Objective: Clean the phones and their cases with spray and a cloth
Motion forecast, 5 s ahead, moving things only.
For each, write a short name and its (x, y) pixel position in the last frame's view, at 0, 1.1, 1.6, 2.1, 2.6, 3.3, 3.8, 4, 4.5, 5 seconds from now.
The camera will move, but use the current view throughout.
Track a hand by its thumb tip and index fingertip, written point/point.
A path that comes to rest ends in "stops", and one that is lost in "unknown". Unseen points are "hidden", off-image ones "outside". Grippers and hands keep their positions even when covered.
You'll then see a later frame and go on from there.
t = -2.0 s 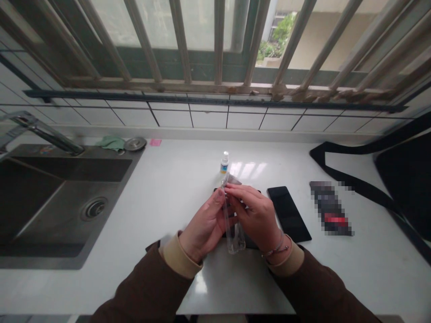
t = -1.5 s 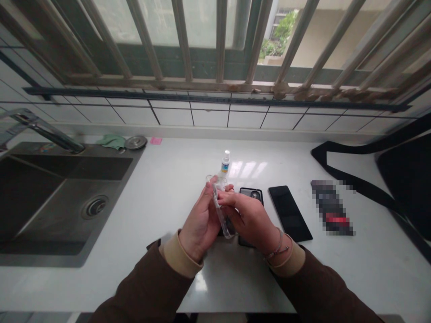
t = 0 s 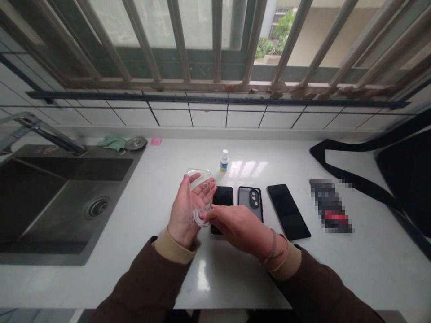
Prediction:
clear phone case: (201, 196) (208, 198) (195, 196) (207, 193) (222, 230) (217, 211) (200, 194) (195, 194) (171, 196) (173, 193)
grey cleaning cloth: (201, 215) (214, 197) (210, 215) (214, 214) (234, 186) (231, 183) (216, 196) (216, 197) (213, 203) (212, 218)
left hand: (189, 175)/(198, 176) (199, 177)/(204, 182) (185, 177)/(192, 180) (194, 178)/(204, 182) (224, 192)/(238, 200) (214, 187)/(225, 188) (183, 180)/(192, 180) (175, 178)/(187, 179) (148, 192)/(169, 179) (180, 193)/(169, 178)
right hand: (213, 220)/(204, 222) (221, 207)/(212, 206) (216, 214)/(213, 217) (219, 201)/(217, 204) (245, 180)/(242, 182) (238, 186)/(236, 185) (223, 199)/(221, 201) (224, 196)/(222, 199) (222, 196)/(221, 199) (216, 203)/(219, 207)

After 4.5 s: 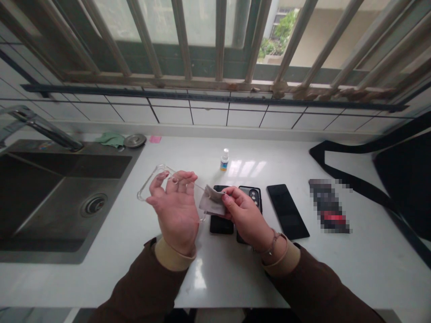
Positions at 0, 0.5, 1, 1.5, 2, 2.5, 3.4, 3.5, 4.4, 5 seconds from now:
clear phone case: (171, 194) (173, 191) (221, 224) (222, 226) (217, 218) (200, 194) (165, 196) (159, 190) (196, 198) (214, 219)
grey cleaning cloth: (213, 202) (211, 216) (228, 191) (228, 188) (221, 190) (220, 194) (208, 211) (207, 217) (196, 217) (217, 189)
left hand: (148, 189)/(169, 176) (181, 191)/(169, 176) (222, 189)/(240, 207) (228, 193)/(239, 202) (215, 183)/(217, 182) (182, 172)/(186, 180) (186, 185)/(163, 172) (179, 179)/(165, 168) (176, 179)/(201, 179) (213, 183)/(232, 188)
right hand: (222, 195)/(221, 197) (216, 201)/(218, 206) (239, 187)/(237, 188) (238, 196)/(232, 190) (231, 199)/(224, 194) (233, 196)/(225, 194) (211, 211)/(201, 207) (213, 210)/(204, 208) (211, 229)/(188, 223) (226, 205)/(216, 183)

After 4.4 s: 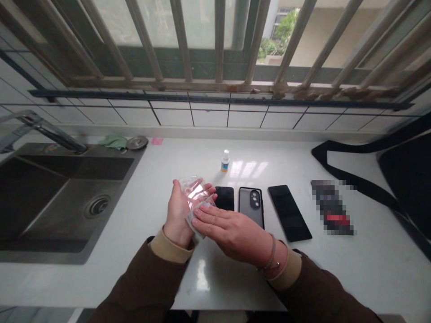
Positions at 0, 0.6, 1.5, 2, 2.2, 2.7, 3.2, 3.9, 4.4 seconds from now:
clear phone case: (197, 199) (216, 219) (191, 197) (220, 211) (201, 198) (173, 191) (177, 196) (208, 191) (207, 194)
grey cleaning cloth: (197, 218) (218, 191) (199, 216) (221, 187) (209, 198) (211, 207) (214, 216) (221, 204) (227, 195)
left hand: (178, 180)/(202, 180) (214, 184)/(233, 189) (171, 179)/(194, 175) (209, 181)/(227, 182) (183, 177)/(204, 174) (181, 180)/(175, 169) (161, 173)/(178, 173) (194, 172)/(208, 169) (194, 175)/(212, 174)
right hand: (212, 230)/(188, 225) (227, 206)/(216, 185) (212, 227)/(193, 221) (228, 204)/(213, 186) (222, 210)/(204, 200) (215, 205)/(207, 198) (223, 210)/(213, 209) (228, 195)/(218, 192) (239, 192)/(228, 187)

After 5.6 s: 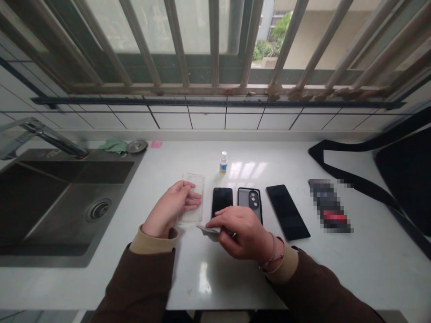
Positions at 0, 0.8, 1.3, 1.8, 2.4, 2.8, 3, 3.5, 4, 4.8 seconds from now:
clear phone case: (192, 198) (189, 210) (186, 201) stops
grey cleaning cloth: (210, 231) (207, 269) (218, 290) (219, 290) (208, 292) (241, 186) (233, 182) (203, 217) (220, 192) (216, 194)
phone with pink back: (222, 205) (222, 205) (222, 205) (225, 212) (225, 212) (216, 203) (225, 216) (204, 201) (221, 224) (216, 213)
left hand: (191, 186)/(194, 187) (187, 196)/(175, 193) (229, 185)/(228, 190) (234, 183)/(227, 189) (225, 186)/(233, 190) (197, 176)/(222, 183) (213, 184)/(235, 187) (190, 183)/(213, 185) (214, 185)/(233, 185) (205, 181)/(223, 181)
right hand: (222, 230)/(208, 229) (213, 266)/(202, 269) (215, 286)/(213, 287) (216, 288)/(215, 290) (211, 284)/(203, 293) (249, 187)/(238, 182) (237, 194)/(227, 181) (212, 229)/(197, 223) (228, 204)/(214, 191) (226, 208)/(212, 195)

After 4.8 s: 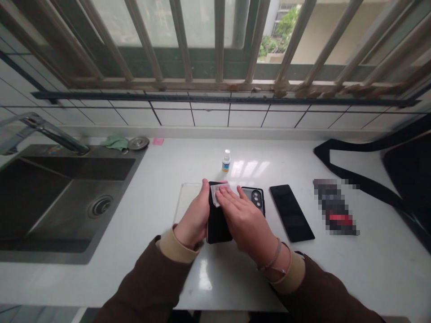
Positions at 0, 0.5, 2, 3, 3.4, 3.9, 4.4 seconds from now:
grey cleaning cloth: (219, 193) (208, 207) (233, 188) (216, 195) (217, 202) (215, 213) (234, 187)
phone with pink back: (219, 214) (197, 194) (210, 217) (201, 198) (183, 198) (190, 208) (207, 203)
left hand: (208, 180)/(226, 180) (171, 180)/(192, 171) (206, 176)/(234, 194) (174, 177)/(201, 175) (141, 205)/(175, 175) (170, 232)/(178, 182) (194, 176)/(214, 181)
right hand: (229, 207)/(215, 194) (221, 217)/(206, 207) (239, 191)/(229, 184) (223, 203)/(214, 194) (222, 197)/(213, 197) (217, 204)/(210, 208) (239, 185)/(231, 185)

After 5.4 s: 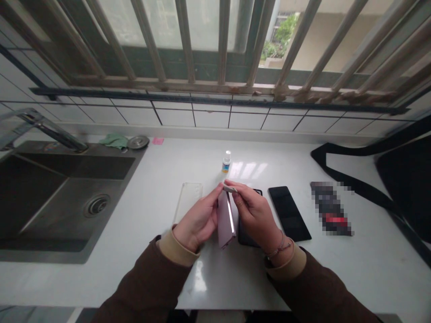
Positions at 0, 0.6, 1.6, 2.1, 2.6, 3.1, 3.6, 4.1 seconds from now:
clear phone case: (188, 203) (188, 203) (188, 203) (188, 203) (188, 203) (188, 203) (201, 206) (216, 215)
grey cleaning cloth: (230, 188) (200, 224) (204, 222) (203, 222) (199, 232) (228, 205) (228, 205) (222, 212)
phone with pink back: (227, 218) (207, 203) (191, 195) (195, 200) (184, 207) (186, 204) (183, 203) (198, 207)
black-edged phone case: (250, 218) (250, 218) (250, 218) (250, 218) (250, 218) (250, 218) (250, 218) (260, 210)
left hand: (224, 184)/(230, 189) (199, 174)/(214, 181) (178, 172)/(200, 176) (199, 177)/(197, 179) (197, 192)/(180, 181) (197, 192)/(178, 180) (193, 192)/(179, 186) (210, 196)/(194, 189)
right hand: (233, 196)/(222, 186) (216, 236)/(195, 226) (221, 227)/(206, 221) (213, 219)/(202, 220) (209, 233)/(197, 233) (232, 202)/(233, 207) (231, 202)/(233, 207) (227, 205)/(226, 209)

